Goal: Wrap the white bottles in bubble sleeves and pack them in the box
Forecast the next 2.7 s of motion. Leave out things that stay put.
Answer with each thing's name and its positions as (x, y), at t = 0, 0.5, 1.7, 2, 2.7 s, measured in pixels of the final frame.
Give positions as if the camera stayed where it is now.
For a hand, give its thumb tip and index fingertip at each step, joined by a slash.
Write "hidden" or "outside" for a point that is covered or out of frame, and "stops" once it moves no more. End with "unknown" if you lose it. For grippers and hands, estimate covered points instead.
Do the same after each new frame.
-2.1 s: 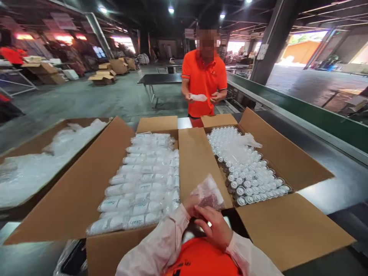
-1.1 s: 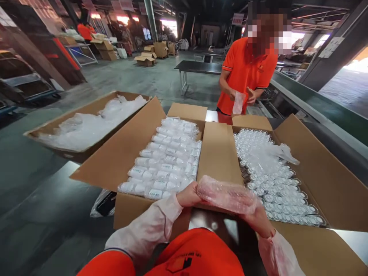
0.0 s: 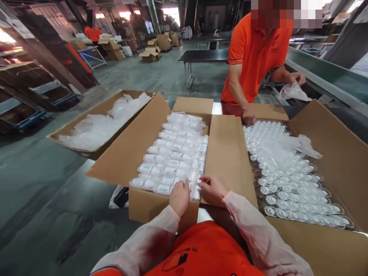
bubble sleeve: hidden hidden (281, 156) (291, 157) (355, 192)
left hand: (188, 188)/(188, 182) (185, 189)/(190, 178) (261, 159)/(260, 156) (259, 158)/(261, 153) (274, 180)/(284, 172)

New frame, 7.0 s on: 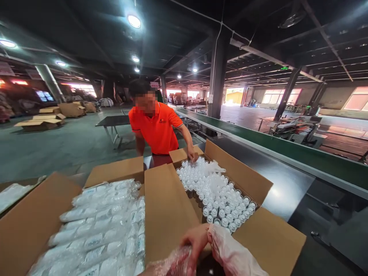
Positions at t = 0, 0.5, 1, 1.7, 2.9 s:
bubble sleeve: (177, 263) (163, 246) (169, 266) (148, 244) hidden
white bottle: hidden (160, 254) (169, 266) (147, 248) hidden
right hand: outside/(177, 262) (179, 250)/(181, 250) (174, 267)/(172, 254) (157, 231)/(159, 233) (218, 194)/(212, 190)

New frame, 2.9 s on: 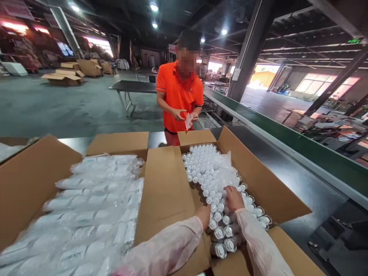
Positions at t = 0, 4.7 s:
bubble sleeve: (225, 181) outside
left hand: (210, 214)/(211, 212) outside

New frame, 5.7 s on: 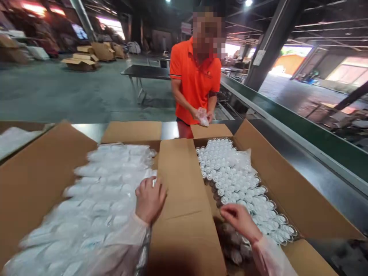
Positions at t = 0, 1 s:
left hand: (164, 189)/(162, 179) (238, 205)/(233, 207)
right hand: (221, 210)/(221, 212) (276, 209)/(258, 205)

